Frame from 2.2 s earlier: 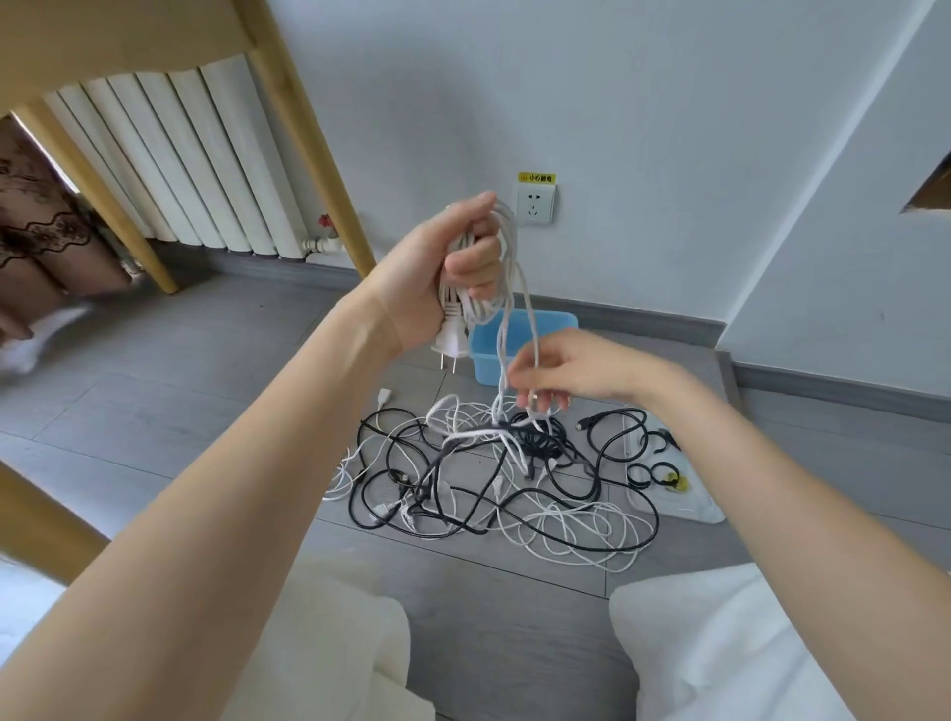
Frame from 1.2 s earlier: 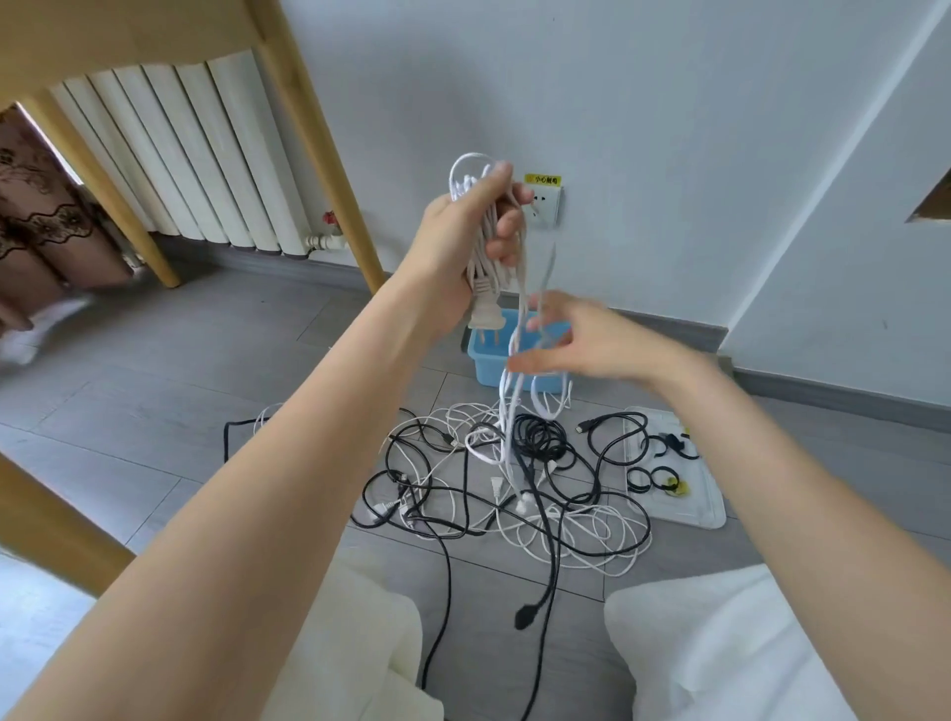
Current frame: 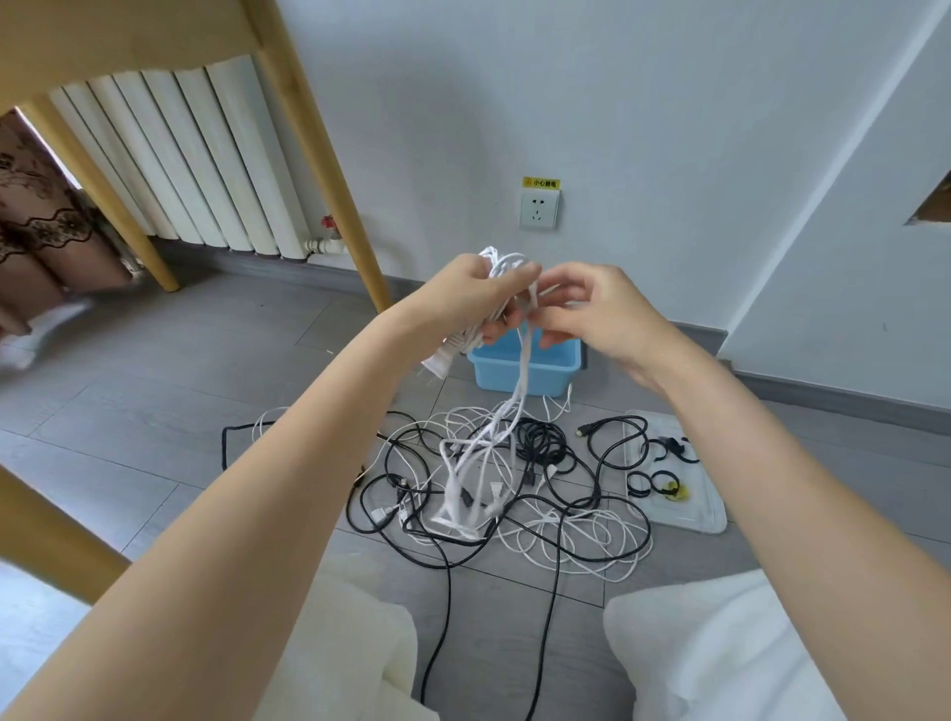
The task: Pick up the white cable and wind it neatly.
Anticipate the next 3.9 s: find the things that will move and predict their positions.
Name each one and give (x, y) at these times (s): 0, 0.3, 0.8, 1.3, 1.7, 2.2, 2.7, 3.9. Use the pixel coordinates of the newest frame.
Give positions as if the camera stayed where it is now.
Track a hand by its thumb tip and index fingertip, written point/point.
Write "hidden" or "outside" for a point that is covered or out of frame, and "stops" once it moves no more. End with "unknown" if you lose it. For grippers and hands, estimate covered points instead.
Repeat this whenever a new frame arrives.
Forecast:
white power extension cable: (498, 305) (479, 297) (481, 351) (432, 307) (505, 313) (476, 276) (398, 263) (485, 334)
left hand: (537, 264)/(520, 312) (512, 274)/(494, 328) (519, 299)/(488, 352) (424, 231)/(423, 282) (522, 254)/(499, 295) (446, 198)/(459, 234) (404, 204)/(423, 226) (504, 287)/(483, 308)
right hand: (524, 319)/(520, 292) (539, 310)/(540, 322) (567, 286)/(560, 284) (582, 291)/(579, 280) (495, 348)/(482, 322) (514, 311)/(539, 343) (521, 314)/(526, 351) (584, 266)/(568, 278)

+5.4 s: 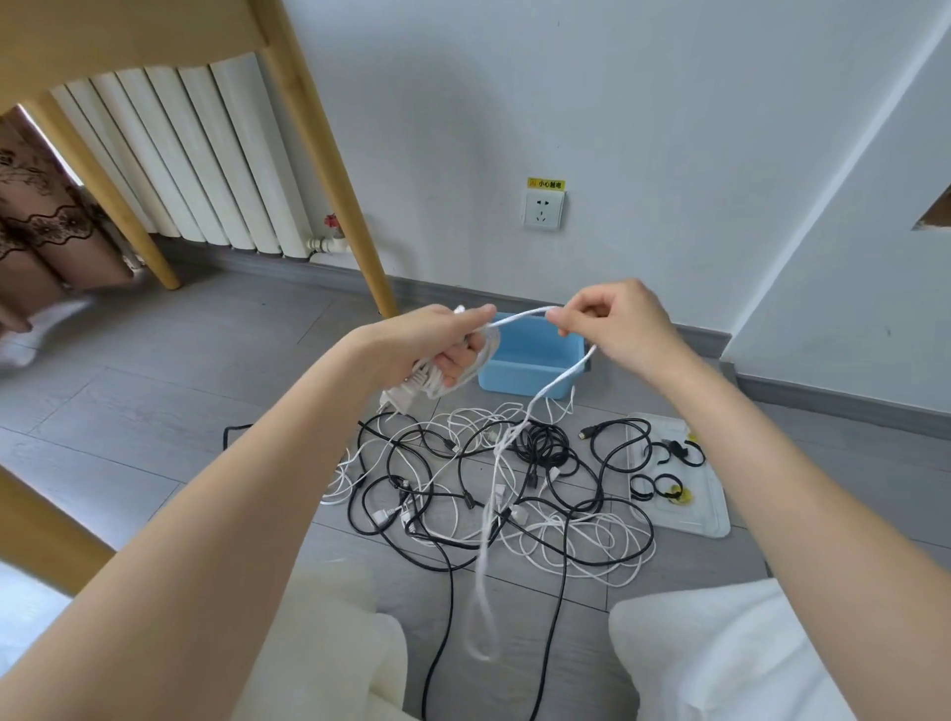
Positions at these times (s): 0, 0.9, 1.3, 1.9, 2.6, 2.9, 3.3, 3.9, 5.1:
white power extension cable: (461, 357) (435, 354) (419, 357) (429, 274) (442, 284) (528, 364) (545, 364) (436, 277) (476, 320)
left hand: (498, 312)/(472, 345) (460, 310)/(440, 326) (443, 318)/(420, 330) (407, 210)/(410, 233) (400, 216)/(446, 237) (546, 265)/(594, 367) (593, 344)/(587, 372) (406, 203)/(427, 247) (485, 249)/(474, 288)
right hand: (540, 311)/(558, 334) (573, 306)/(569, 314) (650, 273)/(641, 283) (551, 371)/(579, 409) (493, 363)/(554, 383) (512, 360)/(554, 372) (581, 277)/(608, 330) (490, 375)/(519, 414) (581, 319)/(571, 326)

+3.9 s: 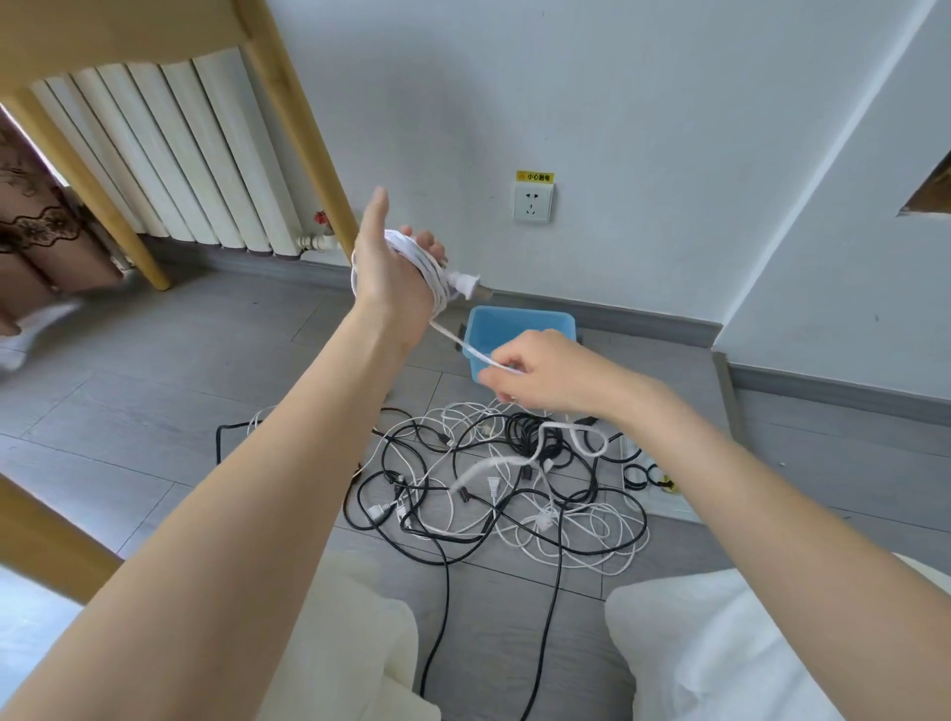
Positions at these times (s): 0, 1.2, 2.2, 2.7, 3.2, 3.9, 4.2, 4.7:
white power extension cable: (419, 268) (461, 311) (422, 294) (548, 334) (528, 284) (534, 364) (437, 290) (493, 405)
left hand: (388, 195)/(410, 238) (468, 239)/(458, 278) (439, 223)/(444, 277) (550, 217)/(549, 311) (527, 201)/(513, 237) (580, 342)/(552, 362) (414, 226)/(419, 259) (533, 321)/(518, 402)
right hand: (476, 365)/(505, 402) (566, 307)/(556, 315) (505, 335)/(548, 366) (568, 267)/(585, 303) (557, 323)/(565, 378) (580, 280)/(607, 335) (518, 352)/(554, 409) (533, 295)/(577, 346)

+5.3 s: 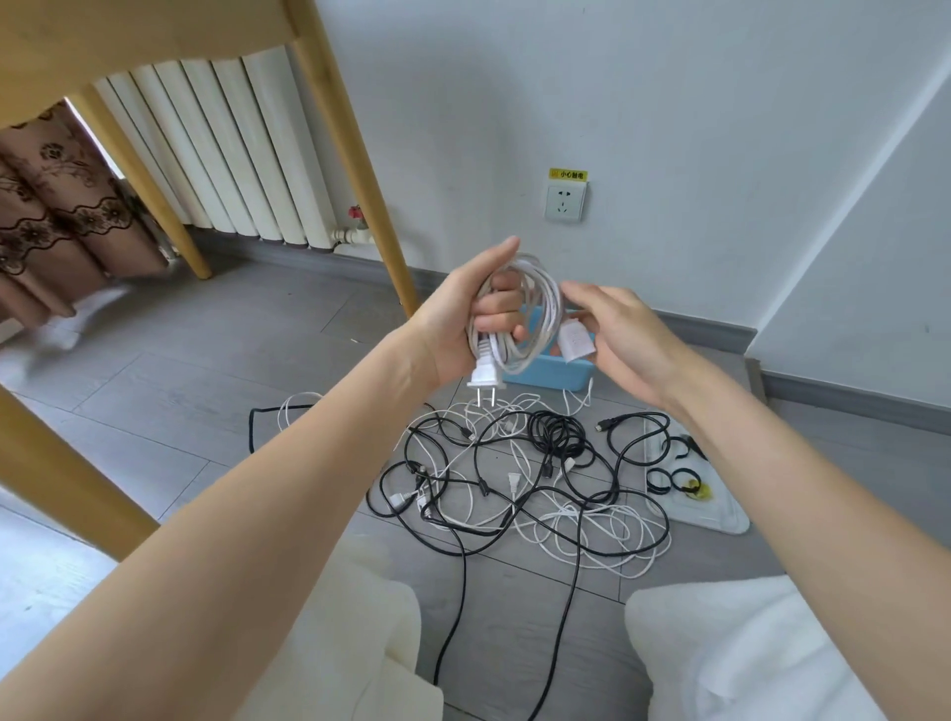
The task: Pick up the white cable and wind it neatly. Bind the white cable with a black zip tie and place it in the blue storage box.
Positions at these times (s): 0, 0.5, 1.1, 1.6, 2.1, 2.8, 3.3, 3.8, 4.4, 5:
white power extension cable: (517, 315) (571, 333) (609, 444) (602, 471) (597, 487) (603, 490) (606, 491) (611, 490) (566, 394) (516, 394)
black hook-and-loop cable tie: (685, 480) (685, 480) (685, 480) (685, 480) (685, 480) (688, 474) (694, 473) (697, 447) (577, 331) (542, 354)
left hand: (517, 241)/(494, 288) (578, 310)/(574, 326) (620, 407)/(618, 432) (616, 445)/(599, 462) (617, 464)/(593, 476) (623, 466)/(602, 479) (626, 468)/(605, 481) (629, 463)/(610, 478) (554, 315)/(571, 369) (565, 353)/(538, 380)
right hand: (551, 287)/(522, 302) (575, 334)/(569, 309) (608, 443)/(604, 434) (626, 456)/(622, 466) (673, 510)/(674, 496) (693, 481)/(685, 482) (692, 469)/(690, 479) (704, 450)/(692, 453) (580, 339)/(579, 355) (545, 309)/(554, 355)

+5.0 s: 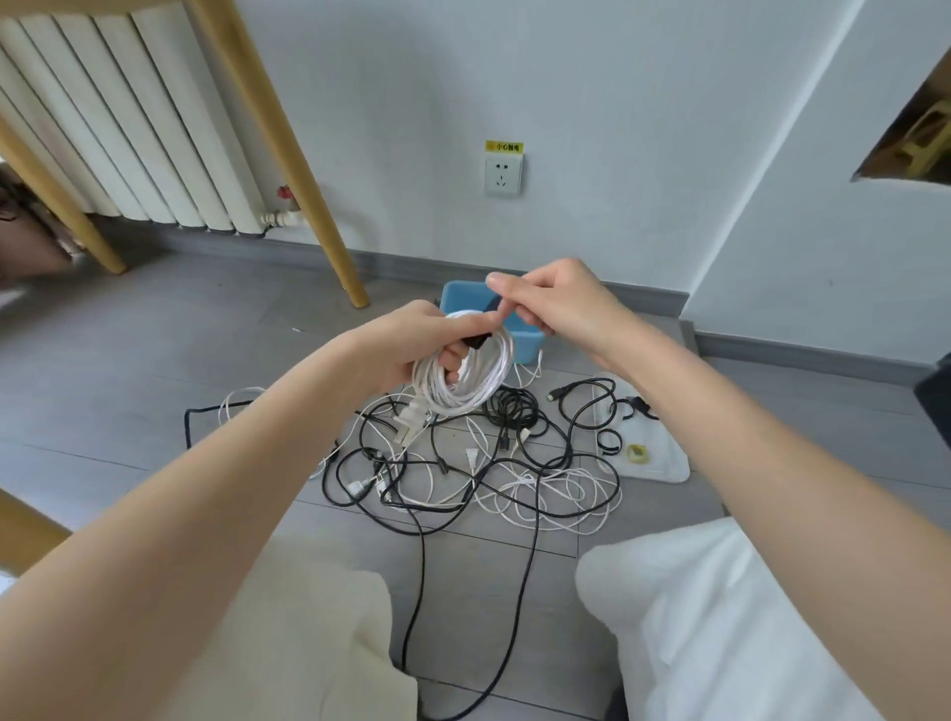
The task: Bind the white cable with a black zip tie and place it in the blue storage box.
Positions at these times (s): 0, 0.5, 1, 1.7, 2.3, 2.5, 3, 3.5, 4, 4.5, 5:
white power extension cable: (462, 366) (485, 366) (495, 385) (510, 359) (525, 339) (505, 342) (488, 347) (485, 349) (487, 374) (502, 389) (504, 400)
black hook-and-loop cable tie: (484, 324) (498, 307) (496, 321) (513, 316) (532, 298) (512, 300) (495, 326) (485, 331) (489, 346) (497, 312) (513, 340)
left hand: (507, 321)/(482, 350) (517, 323)/(508, 346) (520, 338)/(517, 363) (529, 332)/(527, 345) (536, 310)/(526, 296) (519, 309)/(507, 308) (501, 321)/(488, 339) (497, 327)/(482, 342) (488, 353)/(487, 347) (506, 333)/(514, 363) (506, 354)/(527, 378)
right hand: (484, 278)/(497, 324) (481, 296)/(482, 319) (480, 309)/(482, 330) (508, 304)/(508, 314) (519, 319)/(513, 317) (520, 312)/(520, 320) (513, 330)/(502, 299) (495, 339)/(485, 286) (495, 334)/(489, 340) (479, 317)/(507, 324) (499, 340)/(508, 346)

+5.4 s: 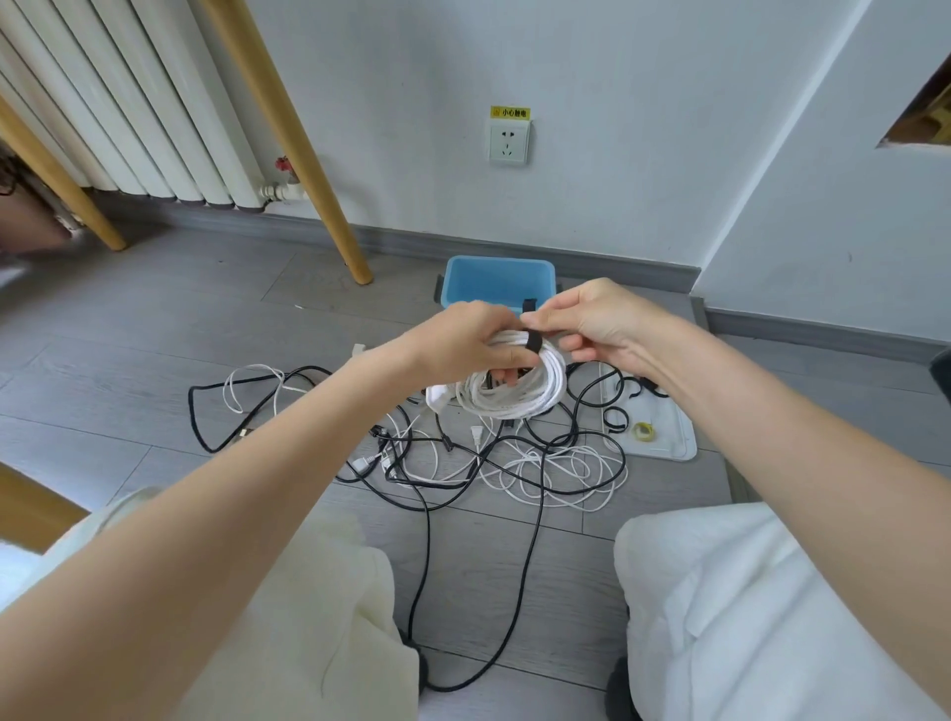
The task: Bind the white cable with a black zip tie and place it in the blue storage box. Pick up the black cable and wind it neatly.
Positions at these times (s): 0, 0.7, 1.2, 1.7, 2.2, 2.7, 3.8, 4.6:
white power extension cable: (513, 375) (491, 350) (497, 349) (498, 357) (521, 252) (520, 302) stops
black hook-and-loop cable tie: (532, 330) (505, 316) (501, 306) (512, 309) (545, 259) (533, 299) stops
long thick black cable: (507, 442) (507, 442) (507, 442) (507, 442) (507, 442) (507, 442) (506, 375) (498, 422)
left hand: (537, 356)/(523, 350) (512, 319)/(497, 315) (510, 321)/(505, 340) (512, 296)/(511, 335) (472, 317)/(480, 320) (479, 349)/(490, 350) (475, 297)/(469, 308) (490, 394)/(501, 393)
right hand: (516, 326)/(527, 331) (512, 334)/(513, 319) (496, 340)/(492, 304) (500, 308)/(517, 315) (539, 253)/(538, 261) (541, 293)/(532, 286) (479, 301)/(465, 302) (567, 405)/(566, 406)

